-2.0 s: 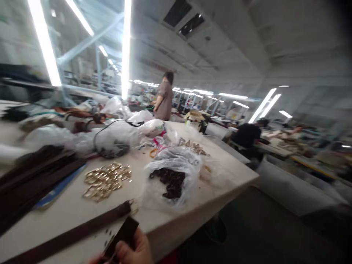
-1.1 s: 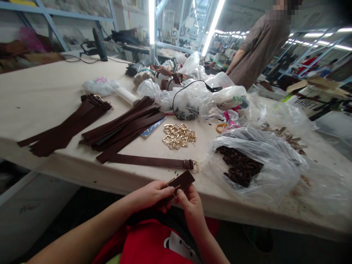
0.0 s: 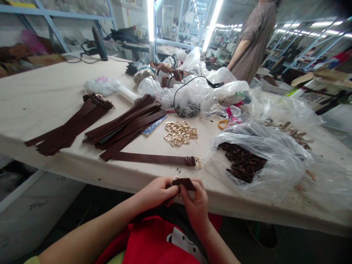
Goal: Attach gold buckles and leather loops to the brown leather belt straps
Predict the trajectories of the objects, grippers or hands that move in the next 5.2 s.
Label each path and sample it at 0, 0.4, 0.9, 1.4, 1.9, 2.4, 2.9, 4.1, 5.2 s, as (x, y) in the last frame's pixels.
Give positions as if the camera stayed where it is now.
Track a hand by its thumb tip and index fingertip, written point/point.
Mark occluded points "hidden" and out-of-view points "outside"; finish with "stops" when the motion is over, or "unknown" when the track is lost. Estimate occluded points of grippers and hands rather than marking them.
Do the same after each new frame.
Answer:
brown leather belt strap: (175, 186) (178, 178) (176, 181) (169, 182) (173, 176) (177, 180) (175, 181) (179, 201) (170, 204)
gold buckle: (174, 181) (176, 176) (177, 182) (171, 181) (173, 175) (176, 178) (180, 175) (198, 188) (199, 192)
small brown leather loop: hidden hidden hidden hidden (188, 169) (185, 174) (185, 176) (189, 187) (187, 189)
left hand: (180, 189)/(179, 195) (182, 183)/(177, 188) (180, 180)/(180, 175) (177, 180)/(175, 181) (179, 177)/(178, 174) (181, 184)/(182, 180) (177, 180)/(179, 164) (189, 195)/(187, 199) (184, 196)/(185, 195)
right hand: (182, 186)/(182, 183) (182, 178)/(182, 176) (196, 175)/(191, 171) (232, 150)/(228, 151) (190, 167)/(184, 170) (188, 172)/(181, 171) (186, 174)/(183, 175) (188, 188)/(190, 188) (186, 191)/(185, 188)

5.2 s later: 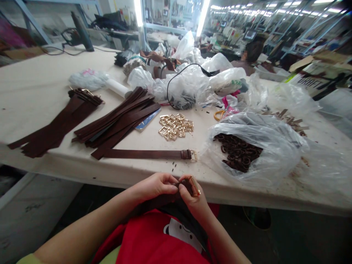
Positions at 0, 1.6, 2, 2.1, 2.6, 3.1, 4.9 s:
brown leather belt strap: (165, 199) (166, 156) (160, 154) (158, 155) (147, 156) (144, 154) (144, 154)
brown leather belt strap: hidden hidden hidden hidden (119, 123) (134, 129) hidden
gold buckle: (194, 186) (197, 153) (196, 153) (195, 154) (193, 155) stops
right hand: (181, 186)/(180, 183) (193, 157)/(198, 149) (177, 167)/(183, 149) (179, 163)/(181, 149) (179, 163)/(183, 149) (184, 161)/(181, 152) (205, 139)/(204, 141)

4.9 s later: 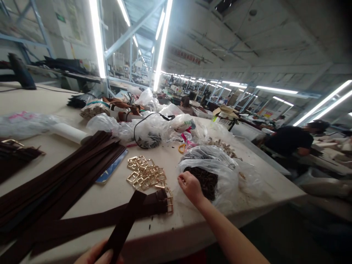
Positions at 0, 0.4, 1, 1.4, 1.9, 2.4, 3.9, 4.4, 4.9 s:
brown leather belt strap: hidden (142, 252) (143, 255) outside outside outside (124, 248) (130, 242) (131, 242)
small brown leather loop: hidden (191, 179) (174, 206) (168, 218) (163, 229) (171, 222) (126, 231) (130, 233) (131, 237)
right hand: (179, 179)/(178, 180) (190, 182)/(190, 184) (178, 209)/(176, 212) (171, 224)/(166, 216) (167, 233)/(161, 225) (168, 229)/(167, 227) (149, 215)/(151, 214) (155, 227)/(153, 219) (157, 224)/(153, 226)

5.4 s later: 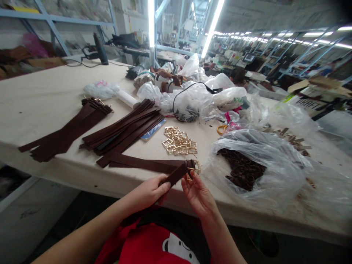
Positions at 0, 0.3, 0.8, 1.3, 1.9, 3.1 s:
brown leather belt strap: (165, 185) (170, 187) (167, 190) (165, 193) (165, 194) (164, 188)
gold buckle: (191, 171) (177, 182) (172, 188) stops
left hand: (172, 183)/(172, 188) (178, 188)/(180, 193) (177, 193)/(176, 196) (172, 194)/(170, 199) (172, 197)/(170, 202) (173, 189)/(174, 185)
right hand: (193, 173)/(191, 172) (180, 182)/(180, 176) (178, 184)/(177, 182) (175, 190)/(174, 183) (175, 194)/(174, 188) (189, 177)/(186, 178)

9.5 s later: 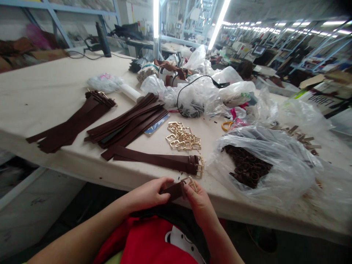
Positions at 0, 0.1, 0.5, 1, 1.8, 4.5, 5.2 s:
brown leather belt strap: (169, 194) (168, 195) (166, 206) (166, 205) (165, 206) hidden hidden
brown leather belt strap: hidden hidden hidden hidden hidden (127, 119) (185, 174)
gold buckle: (191, 185) (190, 185) (191, 186) (200, 185) (194, 187) hidden hidden
left hand: (172, 196)/(178, 183) (174, 197)/(180, 190) (182, 194)/(180, 194) (179, 194)/(182, 192) (179, 197)/(177, 203) (139, 114)/(137, 111) (181, 180)/(189, 167)
right hand: (183, 186)/(183, 187) (182, 187)/(187, 191) (187, 187)/(180, 182) (187, 184)/(185, 183) (188, 187)/(180, 186) (191, 167)/(193, 161) (215, 167)/(211, 163)

